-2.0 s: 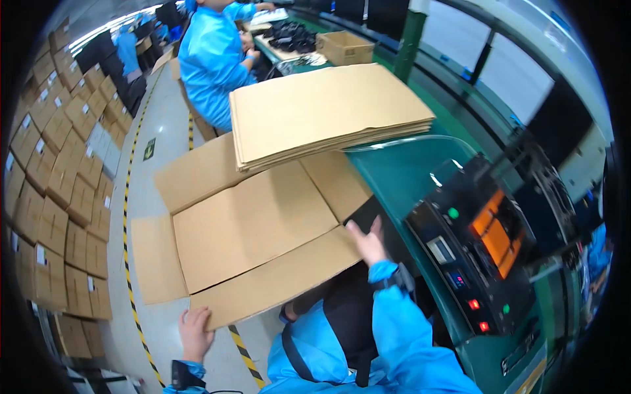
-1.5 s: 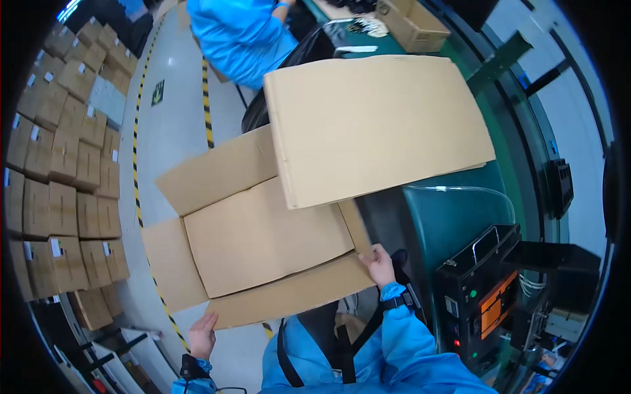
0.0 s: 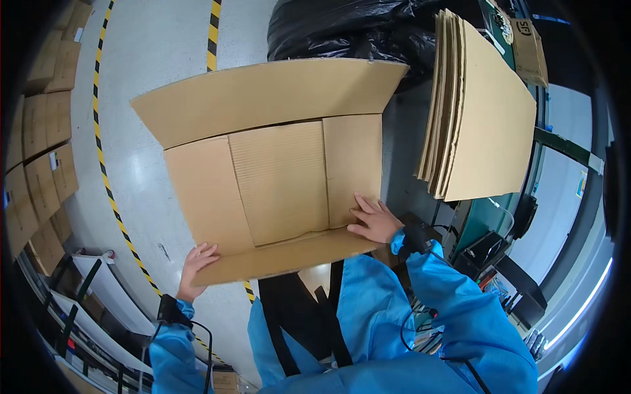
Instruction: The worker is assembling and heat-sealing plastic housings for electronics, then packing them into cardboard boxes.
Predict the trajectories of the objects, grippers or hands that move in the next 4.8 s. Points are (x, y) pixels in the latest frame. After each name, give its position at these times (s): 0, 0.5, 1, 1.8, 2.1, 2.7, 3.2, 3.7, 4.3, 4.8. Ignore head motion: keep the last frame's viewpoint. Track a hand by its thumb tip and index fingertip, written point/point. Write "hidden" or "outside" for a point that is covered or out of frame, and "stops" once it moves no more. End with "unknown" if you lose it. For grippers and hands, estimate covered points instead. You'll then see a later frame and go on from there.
brown cardboard box with taped flaps: (278, 182) (279, 165) (280, 183) (259, 206) (168, 302) hidden hidden outside hidden hidden
left hand: (215, 277)/(216, 254) (208, 229)/(200, 220) (213, 226)/(202, 216) (197, 230)/(196, 220) (176, 328)/(178, 315) unknown
right hand: (352, 230)/(354, 205) (298, 88)/(315, 39) (314, 190)/(313, 170) (376, 159)/(373, 159) (283, 200)/(288, 170) unknown

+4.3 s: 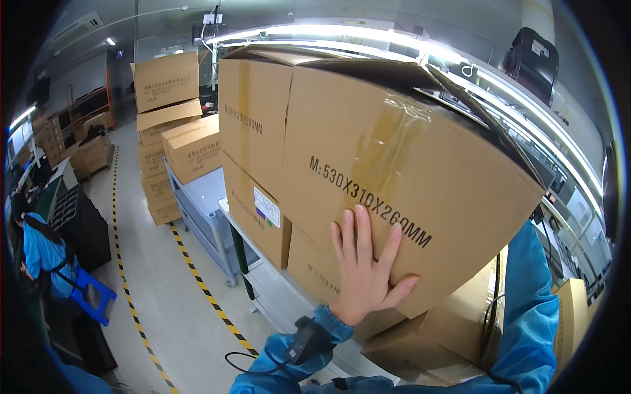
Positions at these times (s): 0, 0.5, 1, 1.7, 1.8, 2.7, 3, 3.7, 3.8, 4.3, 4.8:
brown cardboard box with taped flaps: (394, 187) (365, 176) (412, 148) hidden hidden hidden hidden hidden hidden hidden hidden
left hand: (417, 277)/(393, 222) (366, 274)/(361, 239) outside unknown
right hand: (500, 153)/(491, 152) (513, 241)/(504, 217) outside outside outside unknown

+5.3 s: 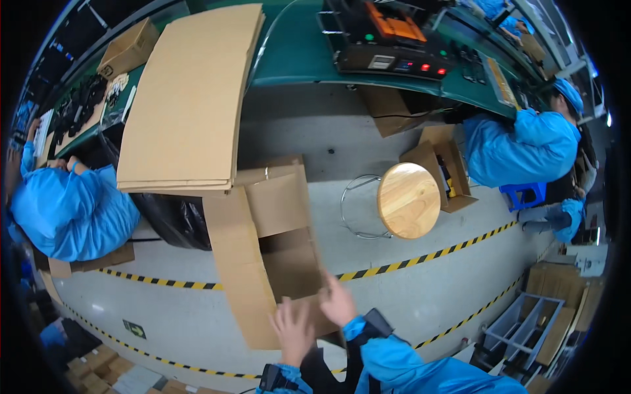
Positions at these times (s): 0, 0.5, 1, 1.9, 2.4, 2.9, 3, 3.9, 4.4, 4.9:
empty brown cardboard box: (271, 256) (286, 256) (282, 257) (271, 244) (276, 243) (269, 224) (264, 218) (262, 239) (283, 239) (270, 185)
left hand: (310, 328)/(299, 308) (223, 346)/(214, 340) (246, 298)/(239, 290) (322, 351)/(294, 350) (310, 323)/(303, 327) (272, 284)/(270, 286) (272, 287)/(258, 296) (325, 258)/(313, 249) (326, 263)/(316, 256) (319, 241)/(302, 239)
right hand: (317, 292)/(329, 272) (363, 271)/(375, 250) (336, 279)/(339, 257) (304, 169)/(293, 141) (306, 160)/(299, 155) (320, 200)/(304, 182) (349, 242)/(334, 223) (433, 221)/(428, 215) (358, 189)/(349, 189) (384, 181)/(374, 181)

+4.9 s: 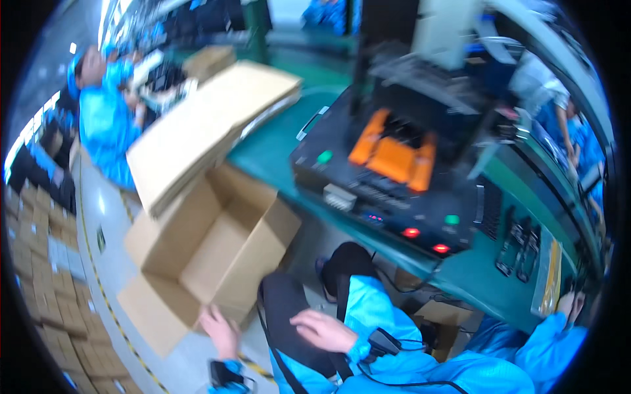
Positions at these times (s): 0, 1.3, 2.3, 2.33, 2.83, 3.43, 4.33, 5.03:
empty brown cardboard box: (207, 246) (246, 219) (224, 219) (226, 219) (252, 219) (238, 214) (235, 217) (234, 220)
black plastic grid tray: (490, 209) (490, 209) (490, 209) (490, 209) (494, 203) (489, 200) (503, 204) (506, 198)
left hand: (232, 320)/(219, 306) (277, 302)/(281, 302) (235, 259)/(227, 240) (237, 257)/(228, 237) (258, 247)/(257, 232) (261, 250)/(264, 238) (261, 254)/(262, 250) (262, 259)/(263, 255)
right hand: (302, 328)/(296, 320) (479, 284)/(485, 276) (477, 201)/(482, 197) (478, 195)/(482, 191) (474, 239)/(474, 230) (474, 229)/(472, 227) (482, 221)/(481, 206) (502, 213)/(499, 201)

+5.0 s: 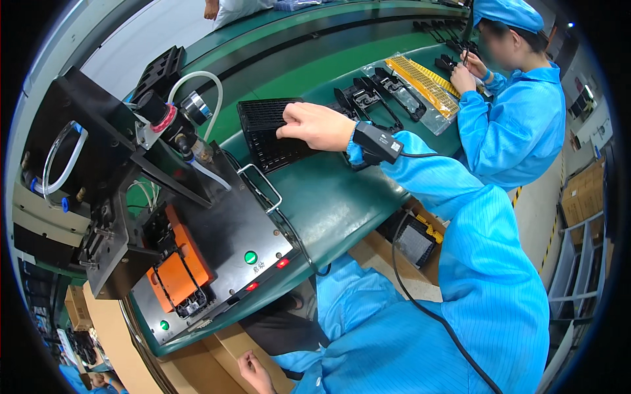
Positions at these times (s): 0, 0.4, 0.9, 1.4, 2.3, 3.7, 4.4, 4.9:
empty brown cardboard box: (212, 366) (212, 362) (208, 361) (231, 381) stops
black plastic grid tray: (278, 133) (284, 126) (275, 110) (312, 298) (312, 303) hidden hidden hidden
left hand: (252, 357)/(249, 354) (253, 356)/(251, 352) (256, 354)/(254, 349) (337, 383)/(286, 333) (317, 356)/(305, 322) (299, 327)/(301, 321) (273, 341)/(273, 333) (279, 338)/(283, 329)
right hand: (299, 135)/(282, 135) (296, 162)/(281, 157) (281, 130)/(281, 127) (373, 344)/(370, 345) (441, 326)/(447, 315) outside unknown

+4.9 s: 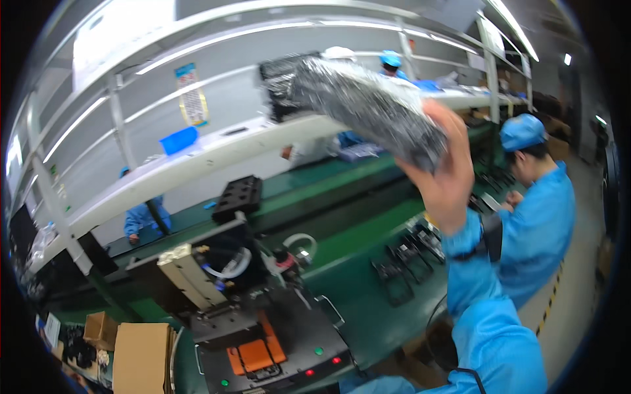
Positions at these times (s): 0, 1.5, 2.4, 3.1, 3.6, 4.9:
plastic-wrapped bundle of black trays: (370, 108) outside outside outside outside outside
right hand: (397, 159)/(427, 110) outside outside outside outside outside

